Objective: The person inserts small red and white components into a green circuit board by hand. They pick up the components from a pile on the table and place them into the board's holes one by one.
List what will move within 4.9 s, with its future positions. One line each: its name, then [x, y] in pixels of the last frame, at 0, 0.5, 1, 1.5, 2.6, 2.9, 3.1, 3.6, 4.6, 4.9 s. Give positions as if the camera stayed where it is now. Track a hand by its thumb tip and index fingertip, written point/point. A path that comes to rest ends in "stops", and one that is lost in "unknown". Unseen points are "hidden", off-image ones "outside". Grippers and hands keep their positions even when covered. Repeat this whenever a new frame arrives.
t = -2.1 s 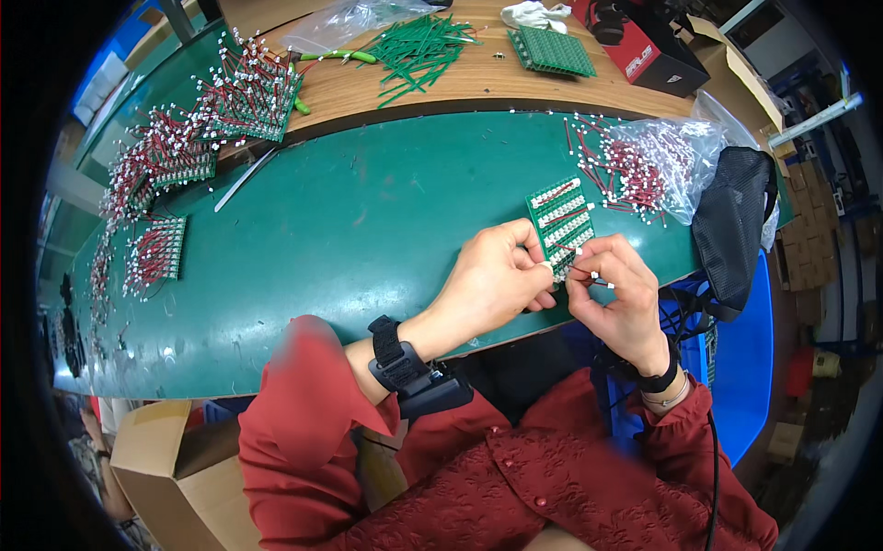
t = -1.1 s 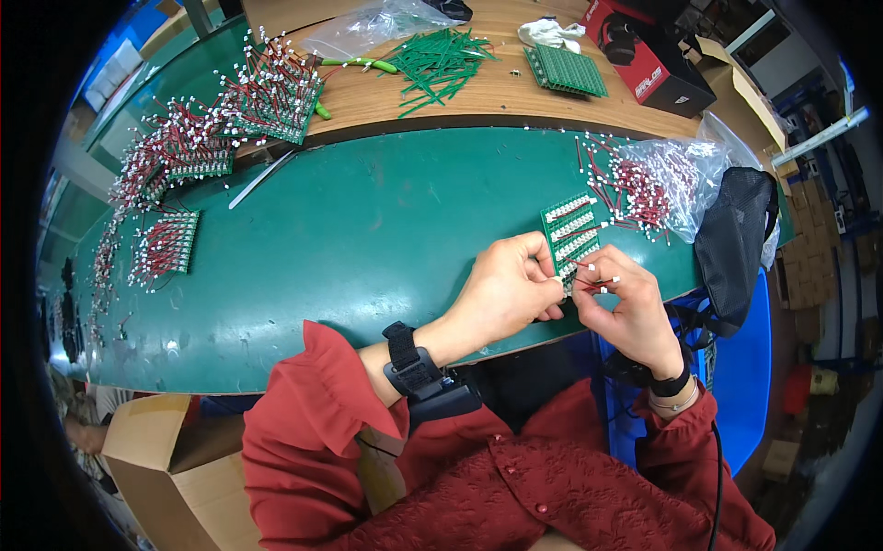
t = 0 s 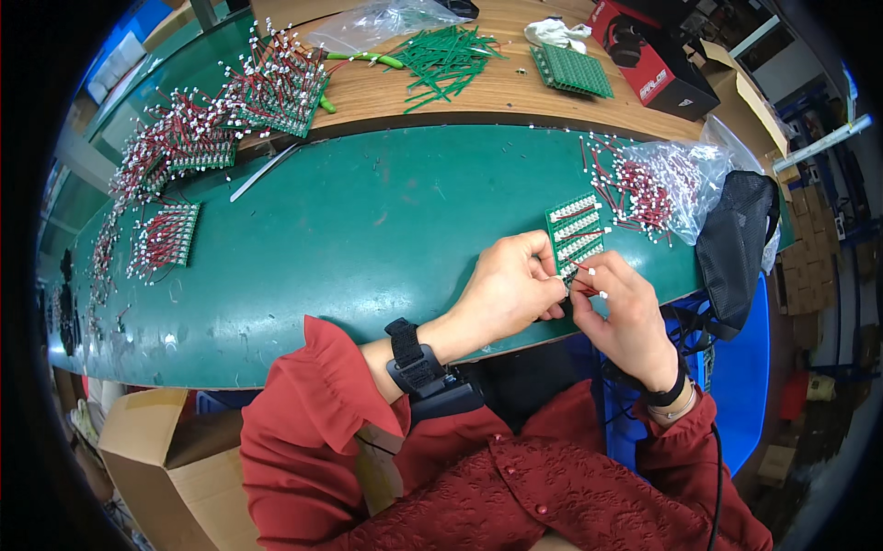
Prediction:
green circuit board with white sockets: [577, 241] [574, 248] [568, 266] [589, 276] [611, 284] [610, 284] [609, 283] [597, 288] [605, 290] [606, 291]
red wire with white connectors: [584, 277] [571, 302] hidden hidden hidden hidden hidden hidden hidden hidden
red wire with white connectors: hidden hidden hidden [648, 223] [619, 242] [620, 242] [621, 243] [605, 258] stops
left hand: [559, 285]/[552, 279] [552, 287]/[548, 281] [511, 278]/[499, 274] [544, 279]/[555, 272] [591, 260]/[595, 259] [591, 260]/[592, 260] [591, 259]/[591, 261] [557, 261]/[558, 256] [563, 259]/[564, 259] [564, 262]/[565, 260]
right hand: [579, 299]/[580, 284] [576, 311]/[576, 300] [644, 233]/[639, 229] [655, 231]/[656, 228] [614, 250]/[604, 246] [608, 249]/[600, 247] [604, 250]/[600, 245] [594, 262]/[599, 255] stops

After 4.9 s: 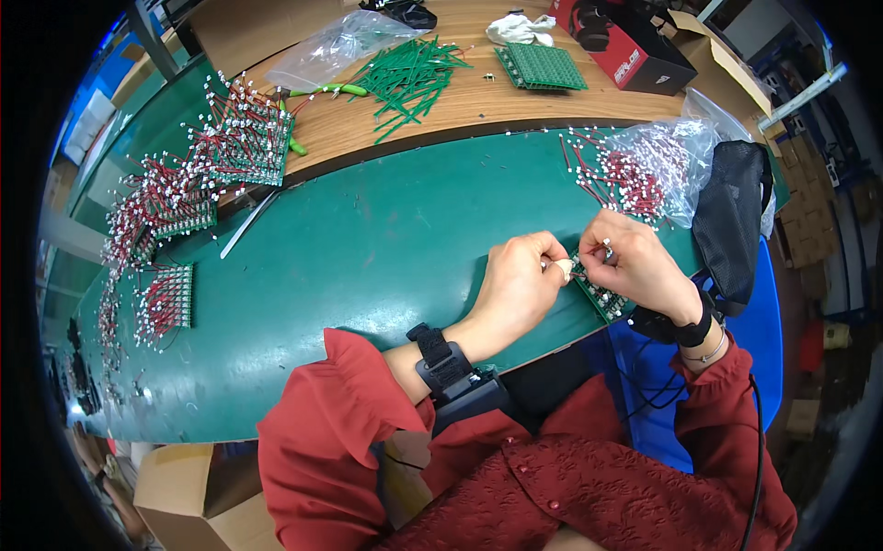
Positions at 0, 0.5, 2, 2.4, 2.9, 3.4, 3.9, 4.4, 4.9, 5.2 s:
red wire with white connectors: hidden hidden [647, 251] [639, 242] [662, 231] [604, 240] [604, 244] [602, 246] stops
left hand: [559, 266]/[561, 264] [563, 267]/[562, 265] [555, 290]/[578, 260] [557, 287]/[575, 265] [560, 290]/[584, 269] [556, 267]/[563, 257] [558, 264]/[566, 256] stops
right hand: [588, 261]/[591, 254] [587, 263]/[590, 255] [671, 248]/[666, 241] [661, 249]/[658, 242] [651, 246]/[651, 240] [592, 250]/[589, 244] [594, 251]/[594, 246] [593, 256]/[593, 249] stops

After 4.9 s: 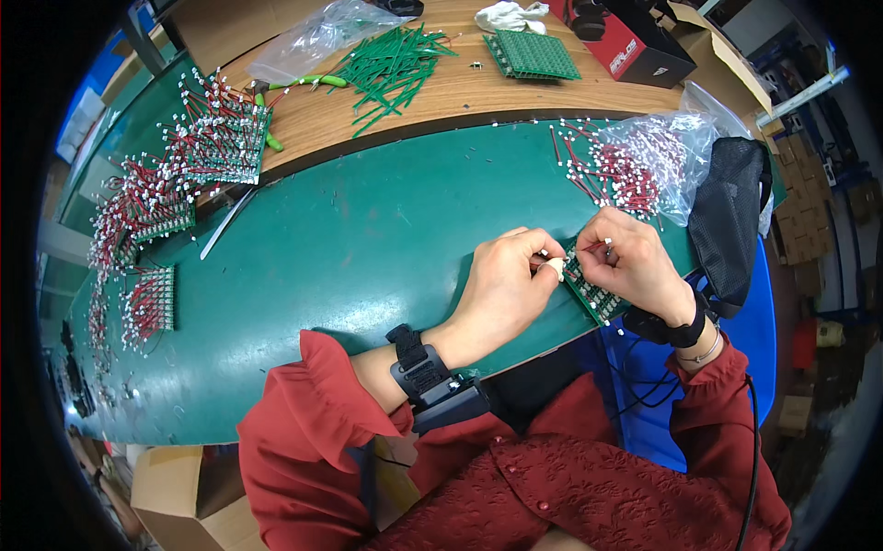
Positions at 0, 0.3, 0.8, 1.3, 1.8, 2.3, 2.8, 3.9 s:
green circuit board with white sockets: [597, 288] [597, 289] [598, 239] [598, 274] [597, 274] [599, 274] [600, 276] [598, 282]
red wire with white connectors: hidden hidden hidden [633, 229] [604, 224] [643, 221] [609, 234] [603, 240]
left hand: [552, 264]/[557, 259] [552, 263]/[557, 259] [537, 265]/[545, 260] [540, 285]/[569, 262] [544, 283]/[566, 263] [549, 283]/[567, 265] [556, 270]/[566, 260] [554, 268]/[555, 260]
right hand: [585, 259]/[586, 249] [584, 258]/[585, 249] [573, 273]/[572, 263] [643, 236]/[642, 230] [629, 231]/[630, 226] [637, 229]/[630, 220] [598, 243]/[594, 241] [592, 255]/[593, 248]

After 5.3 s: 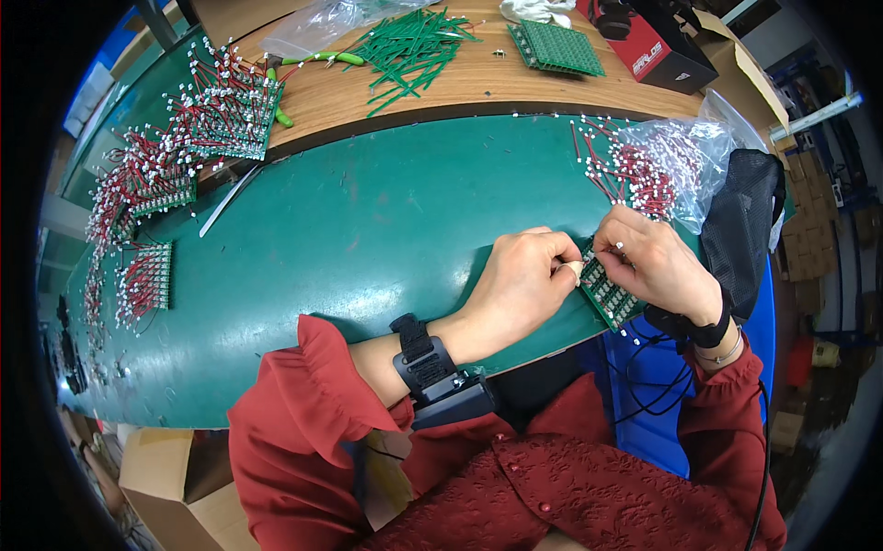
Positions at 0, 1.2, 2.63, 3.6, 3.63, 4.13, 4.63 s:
red wire with white connectors: hidden hidden [670, 222] [642, 239] [640, 240] [618, 254] [630, 237]
left hand: [574, 268]/[572, 263] [560, 269]/[560, 267] [552, 273]/[569, 257] [560, 282]/[586, 263] [560, 280]/[585, 262] [580, 279]/[585, 269] [568, 274]/[583, 266]
right hand: [605, 258]/[608, 249] [667, 236]/[647, 211] [664, 227]/[661, 220] [628, 250]/[628, 254] [625, 256]/[625, 260] [596, 265]/[598, 263] [615, 248]/[616, 246]

